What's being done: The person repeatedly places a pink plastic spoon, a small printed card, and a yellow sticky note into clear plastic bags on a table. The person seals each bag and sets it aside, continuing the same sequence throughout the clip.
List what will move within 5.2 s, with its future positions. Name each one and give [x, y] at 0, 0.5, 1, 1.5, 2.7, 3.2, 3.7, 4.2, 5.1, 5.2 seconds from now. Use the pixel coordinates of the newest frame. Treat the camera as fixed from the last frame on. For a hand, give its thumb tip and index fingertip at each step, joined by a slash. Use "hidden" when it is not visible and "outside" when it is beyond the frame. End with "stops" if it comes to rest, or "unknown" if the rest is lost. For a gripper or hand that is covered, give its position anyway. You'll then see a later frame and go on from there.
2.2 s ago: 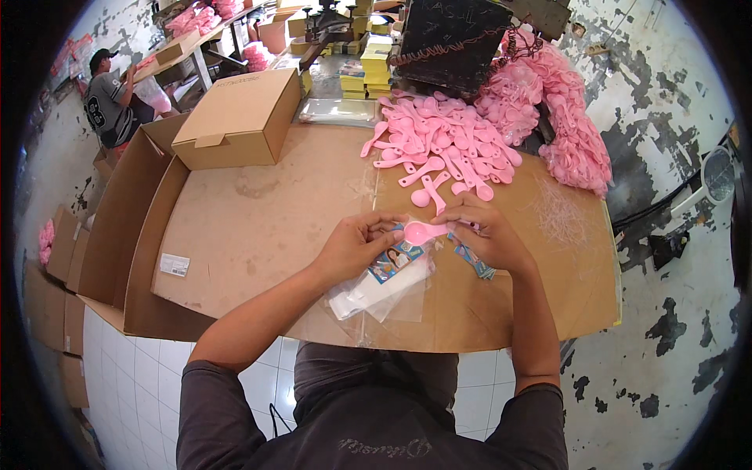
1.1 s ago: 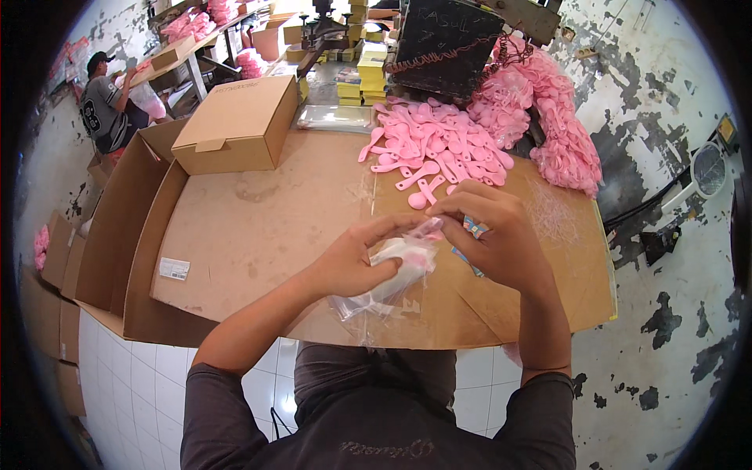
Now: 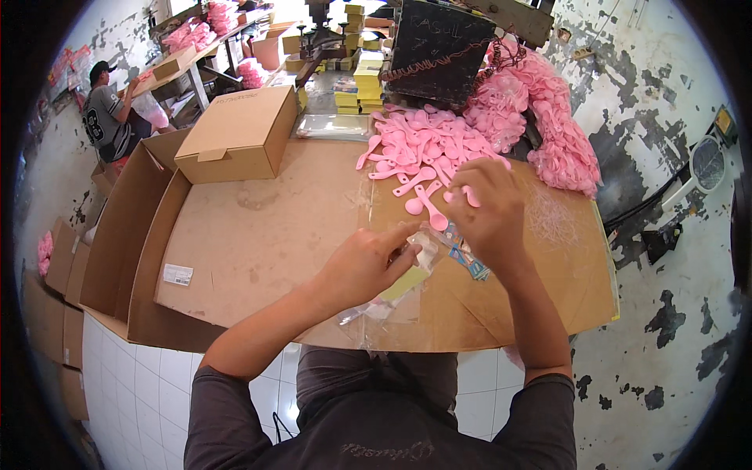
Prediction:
pink plastic spoon: [384, 301] [382, 306] [380, 291] [387, 293] [401, 287] [400, 290] [373, 279] hidden hidden hidden
blue printed card with yellow back: [404, 282] [409, 287] [386, 261] [397, 263] [403, 260] [400, 259] [367, 240] hidden hidden hidden
blue printed card with yellow back: hidden hidden [468, 243] [468, 243] hidden hidden hidden [466, 239] [427, 237] [429, 234]
clear plastic bag: [404, 274] [407, 280] [386, 256] [397, 258] [403, 259] [400, 261] [367, 243] hidden hidden hidden
clear plastic bag: hidden hidden hidden hidden hidden hidden hidden [384, 272] [375, 248] [377, 248]
left hand: [412, 251]/[418, 230] [419, 251]/[425, 226] [381, 220]/[388, 196] [395, 219]/[400, 200] [384, 243]/[393, 234] [379, 241]/[388, 234] [343, 239]/[346, 231] [297, 213]/[299, 206] [373, 233]/[377, 228] [375, 235]/[378, 231]
right hand: [449, 203]/[453, 191] [430, 230]/[435, 219] [569, 203]/[568, 194] [566, 211]/[569, 195] [425, 235]/[417, 230] [419, 242]/[413, 228] [437, 233]/[433, 217] [473, 238]/[476, 222] [430, 239]/[426, 224] [432, 236]/[429, 219]

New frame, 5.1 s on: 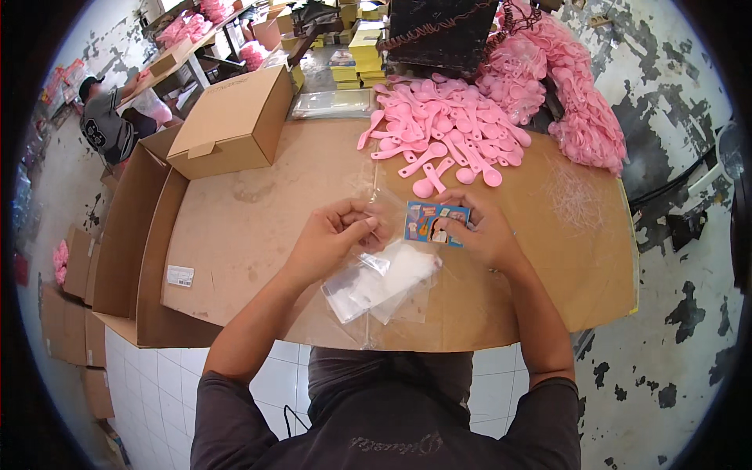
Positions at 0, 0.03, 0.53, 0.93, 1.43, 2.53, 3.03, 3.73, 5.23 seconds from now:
pink plastic spoon: [436, 181] [436, 181] [436, 181] [436, 181] [436, 181] [419, 217] [375, 286] [369, 300] [370, 286]
blue printed card with yellow back: [436, 224] [438, 222] [430, 236] [444, 210] [411, 235] [387, 275] [385, 275] [412, 267] [378, 254]
clear plastic bag: [376, 241] [378, 241] [387, 262] [389, 261] [392, 260] [386, 273] [389, 270] [398, 269] [378, 249]
left hand: [374, 223]/[379, 216] [377, 225]/[381, 220] [396, 245]/[398, 243] [393, 236]/[397, 238] [398, 241]/[401, 239] [401, 244]/[403, 235] [399, 240]/[409, 230] [402, 247]/[412, 212] [369, 217]/[374, 190]
right hand: [439, 227]/[435, 209] [441, 223]/[438, 203] [440, 225]/[432, 208] [454, 207]/[454, 190] [428, 225]/[426, 209] [428, 214]/[444, 168] [427, 230]/[422, 209] [430, 224]/[433, 210] [612, 202]/[607, 192]

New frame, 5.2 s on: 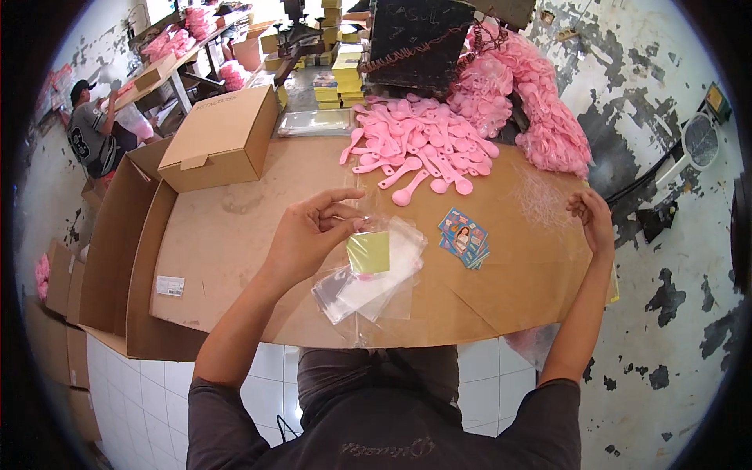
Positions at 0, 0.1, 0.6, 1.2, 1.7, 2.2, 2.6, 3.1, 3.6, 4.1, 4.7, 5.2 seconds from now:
pink plastic spoon: [365, 276] [367, 274] [377, 289] [391, 286] [382, 290] [383, 284] [360, 290] hidden hidden hidden hidden hidden
blue printed card with yellow back: [369, 251] [371, 248] [390, 254] [396, 254] [394, 258] [387, 252] [353, 248] hidden hidden hidden hidden hidden
blue printed card with yellow back: [463, 235] [463, 235] [463, 235] [463, 235] [463, 235] [463, 235] [463, 232] [463, 230] [451, 218] [438, 213] [422, 241] [391, 249]
clear plastic bag: [369, 247] [371, 245] [388, 252] [395, 256] [393, 259] [387, 256] [353, 251] hidden hidden hidden hidden hidden
clear plastic bag: hidden hidden hidden hidden hidden hidden hidden [373, 271] [380, 263] [365, 243] [378, 266] [383, 264]
left hand: [359, 220]/[362, 197] [360, 218]/[362, 195] [380, 210]/[379, 189] [374, 235]/[378, 227] [366, 234]/[374, 229] [365, 237]/[370, 225] [320, 245]/[325, 230] [322, 237]/[318, 217] [381, 241]/[379, 238] [375, 234]/[371, 228] [392, 257]/[393, 241] [386, 245]/[386, 225]
right hand: [580, 202]/[574, 193] [580, 200]/[576, 198] [447, 239]/[439, 210] [407, 230]/[401, 224] [415, 230]/[405, 230] [403, 240]/[396, 219] [424, 232]/[416, 211] [472, 230]/[475, 220] [458, 212]/[458, 202] [444, 211]/[445, 194] [431, 232]/[423, 218] [409, 240]/[402, 222]

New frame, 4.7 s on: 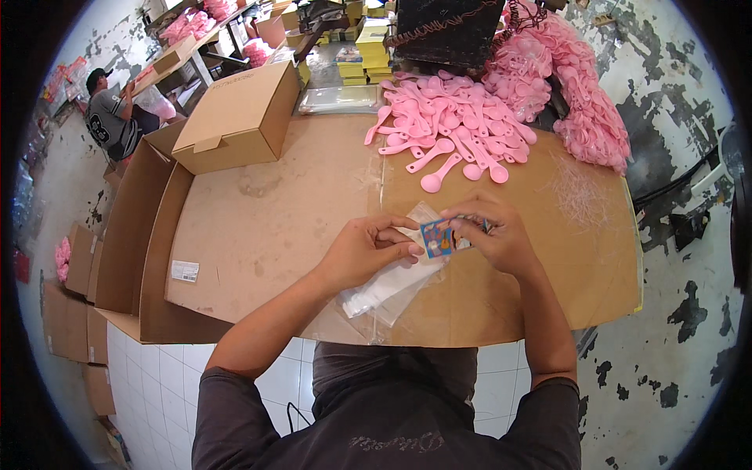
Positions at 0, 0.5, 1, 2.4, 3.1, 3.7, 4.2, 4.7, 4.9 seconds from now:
pink plastic spoon: [490, 164] [490, 164] [490, 164] [435, 210] [399, 274] [435, 240] [418, 267] [403, 290] [397, 299]
blue printed card with yellow back: [450, 235] [415, 242] [400, 265] [403, 275] [397, 272] [402, 257] [404, 284] [395, 273] [396, 271]
left hand: [416, 250]/[418, 231] [410, 236]/[411, 214] [408, 237]/[411, 216] [415, 245]/[419, 222] [410, 232]/[418, 209] [418, 263]/[432, 213] [410, 238]/[417, 217] [401, 234]/[413, 206] [396, 224]/[407, 192]
right hand: [460, 224]/[452, 208] [435, 233]/[429, 212] [446, 217]/[441, 209] [438, 212]/[447, 168] [445, 213]/[434, 196] [460, 228]/[454, 217] [428, 228]/[424, 209] [485, 223]/[495, 223] [604, 198]/[603, 204]

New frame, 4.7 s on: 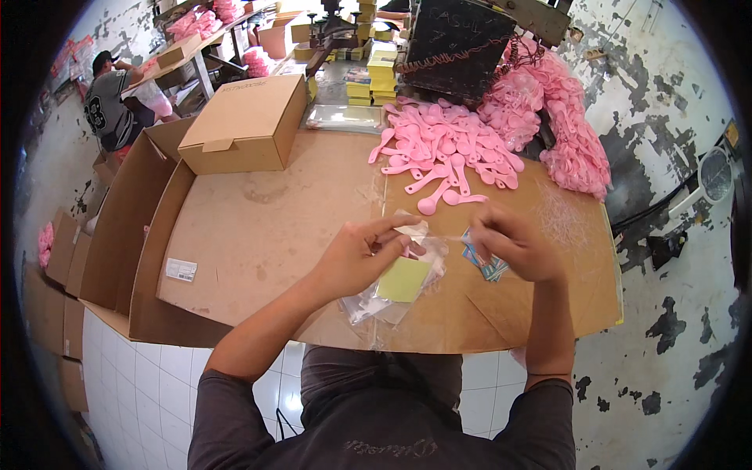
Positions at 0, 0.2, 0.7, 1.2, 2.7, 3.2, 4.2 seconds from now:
pink plastic spoon: [405, 297] [399, 305] [404, 304] hidden [413, 293] [414, 294] [222, 200]
blue printed card with yellow back: [403, 278] [403, 277] [406, 274] [412, 265] [417, 265] [416, 263] [194, 191]
clear plastic bag: [404, 271] [404, 268] [407, 267] [412, 261] [417, 265] [416, 265] [200, 193]
left hand: [406, 246]/[416, 221] [401, 236]/[411, 209] [401, 231]/[406, 202] [403, 233]/[407, 214] [398, 236]/[408, 233] [398, 237]/[409, 230] [183, 221]/[197, 198]
right hand: [482, 238]/[491, 239] [585, 220]/[583, 225] [545, 216]/[543, 202] [432, 246]/[425, 231] [441, 237]/[432, 234] [436, 240]/[430, 230] [473, 225]/[473, 206]

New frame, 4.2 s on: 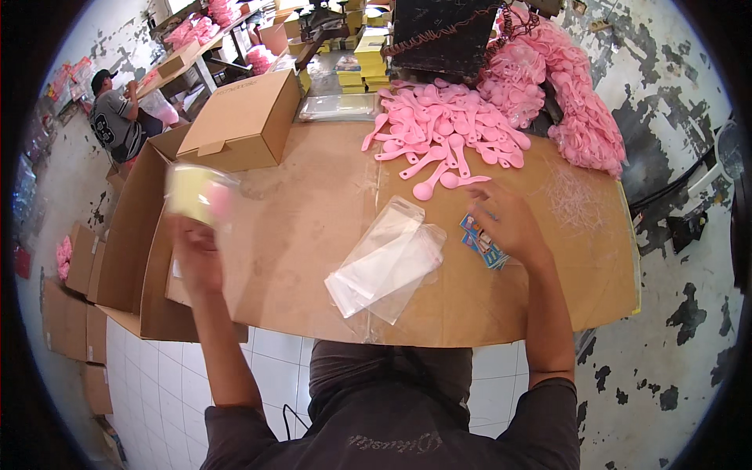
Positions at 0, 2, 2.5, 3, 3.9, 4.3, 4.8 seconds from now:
pink plastic spoon: [463, 180] [463, 180] [463, 180] [463, 180] [470, 183] [439, 208] [416, 240]
blue printed card with yellow back: [482, 237] [444, 216] [442, 219] [435, 231] [384, 252] [384, 253] [391, 264]
clear plastic bag: [376, 253] [389, 262] [388, 262] [393, 263] [389, 256] [388, 259] [398, 265]
left hand: [184, 222]/[198, 200] [398, 237]/[398, 243] [399, 237]/[400, 241] [405, 250]/[407, 248] [400, 233]/[404, 232] [401, 236]/[403, 231] [408, 248]/[413, 239]
right hand: [475, 210]/[475, 190] [457, 213]/[457, 196] [454, 218]/[452, 203] [442, 228]/[439, 212] [493, 185]/[488, 176] [474, 205]/[462, 196] [447, 222]/[442, 207]

